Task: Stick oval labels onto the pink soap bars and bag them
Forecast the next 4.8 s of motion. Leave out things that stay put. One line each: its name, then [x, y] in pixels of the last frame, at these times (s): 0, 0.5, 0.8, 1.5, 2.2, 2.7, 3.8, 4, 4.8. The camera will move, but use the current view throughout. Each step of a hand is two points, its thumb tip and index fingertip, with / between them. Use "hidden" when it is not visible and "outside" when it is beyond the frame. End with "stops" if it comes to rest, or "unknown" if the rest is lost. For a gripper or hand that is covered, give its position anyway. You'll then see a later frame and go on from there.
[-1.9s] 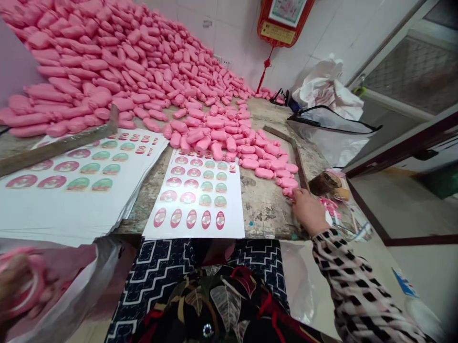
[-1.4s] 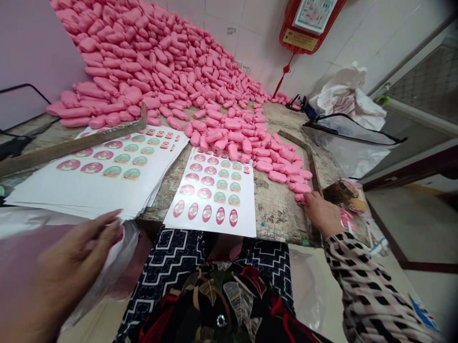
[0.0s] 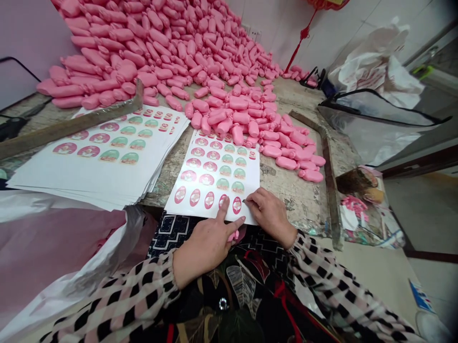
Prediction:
pink soap bar: [235, 235] [234, 234] [234, 233] [232, 234] [225, 228] [220, 223] [219, 219] [219, 219] [216, 216]
pink oval label: [237, 205] [237, 205] [237, 205] [240, 201] [240, 203] [253, 198] [219, 222] [220, 222] [214, 220]
small metal blade tool: [246, 201] [247, 203] hidden hidden hidden hidden hidden hidden [234, 225]
left hand: [233, 235]/[243, 219] [233, 235]/[244, 217] [232, 234]/[245, 214] [229, 236]/[245, 219] [231, 234]/[235, 215] [230, 222]/[233, 210] [216, 193]/[230, 195] [215, 193]/[230, 196] [210, 192]/[223, 196]
right hand: [248, 202]/[248, 204] [247, 203]/[246, 206] [242, 202]/[247, 206] [247, 198]/[251, 202] [246, 202]/[248, 204] [260, 198]/[262, 199] [229, 218]/[233, 220] [229, 218]/[233, 220] [221, 234]/[232, 223]

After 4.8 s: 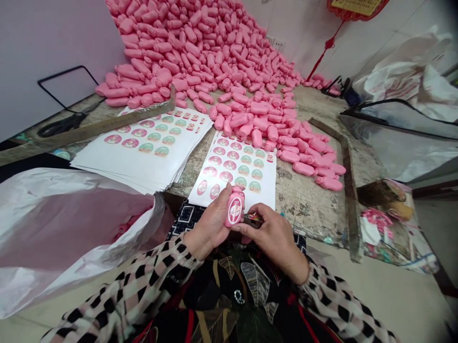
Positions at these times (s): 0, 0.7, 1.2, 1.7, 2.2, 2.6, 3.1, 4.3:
pink soap bar: [235, 208] [240, 222] hidden hidden hidden hidden hidden hidden
pink soap bar: [303, 169] [303, 169] [306, 165] [295, 169] [249, 225] [238, 219] [236, 217] [236, 224]
pink oval label: [235, 211] [240, 220] hidden hidden hidden hidden hidden hidden
small metal blade tool: [250, 219] hidden hidden hidden [261, 220] [250, 219] [251, 194] [248, 197]
left hand: [232, 185]/[242, 191] [245, 194]/[252, 211] unknown
right hand: [238, 225]/[249, 218] [247, 201]/[252, 208] [303, 177]/[299, 173] [296, 182]/[295, 170] [253, 224]/[250, 212] [243, 217]/[241, 204] [253, 196]/[251, 196] [252, 198]/[249, 200]

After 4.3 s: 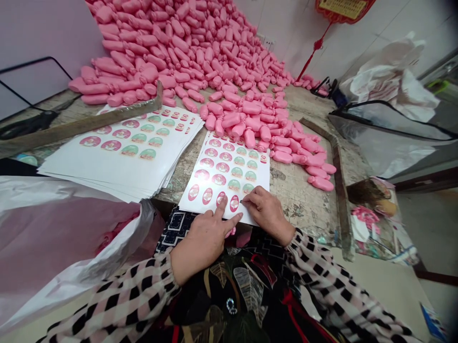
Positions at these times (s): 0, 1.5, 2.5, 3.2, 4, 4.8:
pink soap bar: [231, 232] [230, 230] [215, 226] [215, 233] [215, 229] hidden
pink oval label: [234, 203] [242, 198] [222, 224] [225, 230] [223, 225] hidden
small metal blade tool: [243, 201] hidden hidden [241, 212] [241, 208] hidden
left hand: [226, 230]/[240, 215] [227, 230]/[241, 213] [217, 194]/[233, 205] [220, 198]/[238, 215] [219, 194]/[233, 207] unknown
right hand: [246, 202]/[243, 204] [251, 193]/[254, 196] [230, 214]/[234, 215] [228, 215]/[237, 212] [227, 217]/[237, 205] [278, 167]/[276, 164]

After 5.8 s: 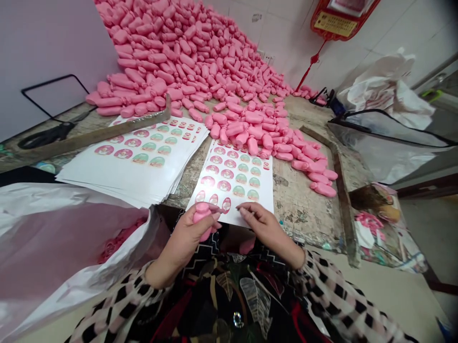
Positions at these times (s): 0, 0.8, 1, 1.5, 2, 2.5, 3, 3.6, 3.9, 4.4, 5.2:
pink soap bar: [203, 219] [223, 233] [224, 233] [225, 231] [223, 232] [222, 232] [200, 236] [214, 226] [215, 226] [218, 232] hidden
pink soap bar: hidden hidden hidden hidden hidden [320, 192] [320, 192] [320, 192] [320, 192] [320, 192] [321, 177]
pink oval label: [226, 205] [226, 205] [226, 205] [226, 205] [226, 205] [227, 202] [233, 200] [218, 225] [220, 225] [223, 227] hidden
small metal blade tool: [240, 208] [235, 202] [235, 203] hidden hidden hidden hidden hidden hidden [241, 207] [310, 184]
left hand: [220, 216]/[222, 210] [225, 233]/[234, 215] [225, 232]/[236, 214] [226, 230]/[235, 212] [226, 230]/[236, 211] [225, 231]/[235, 212] [210, 215]/[221, 212] [213, 197]/[232, 205] [215, 197]/[233, 205] [236, 239]/[236, 218] unknown
right hand: [241, 215]/[236, 212] [238, 203]/[237, 206] [238, 205]/[236, 207] [237, 204]/[235, 206] [234, 199]/[234, 201] [234, 198]/[234, 199] [242, 196]/[245, 198] [228, 217]/[231, 218] [228, 216]/[231, 216] [241, 211]/[240, 210] [313, 189]/[308, 182]

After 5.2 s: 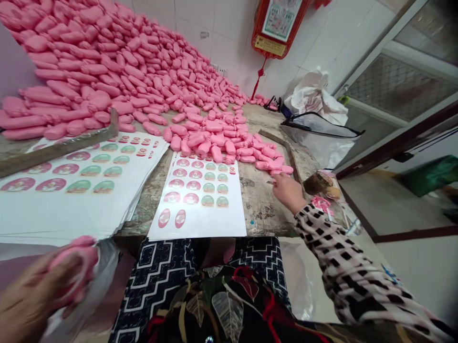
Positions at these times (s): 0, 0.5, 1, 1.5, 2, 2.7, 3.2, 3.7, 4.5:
pink soap bar: [278, 174] [260, 187] [156, 265] [167, 250] [174, 252] [174, 252] [174, 254] [125, 266] [151, 261]
pink oval label: [180, 218] [180, 218] [180, 218] [180, 218] [180, 218] [181, 220] [182, 211] [176, 245] [175, 250]
small metal blade tool: [271, 182] [243, 201] [191, 237] [190, 211] [190, 214] hidden hidden hidden hidden
right hand: [274, 186]/[270, 181] [260, 189]/[260, 181] [184, 241]/[180, 231] [192, 212]/[193, 211] [192, 215]/[193, 216] [187, 212]/[190, 214] [186, 205]/[192, 208] [182, 231]/[190, 232] [181, 238]/[187, 238]

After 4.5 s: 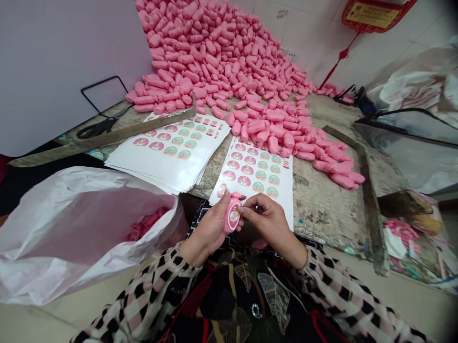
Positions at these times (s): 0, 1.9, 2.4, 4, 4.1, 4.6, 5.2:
pink soap bar: hidden [343, 181] [343, 181] [356, 203] [333, 202] [236, 215] [214, 210]
L-shaped metal bar: [371, 195] [382, 189] [403, 220] [392, 178] stops
right hand: [241, 208]/[244, 210] [374, 234]/[378, 238] [398, 277]/[390, 273] [352, 198]/[361, 190] [338, 199]/[342, 186] [243, 211]/[242, 193] [237, 186]/[235, 187]

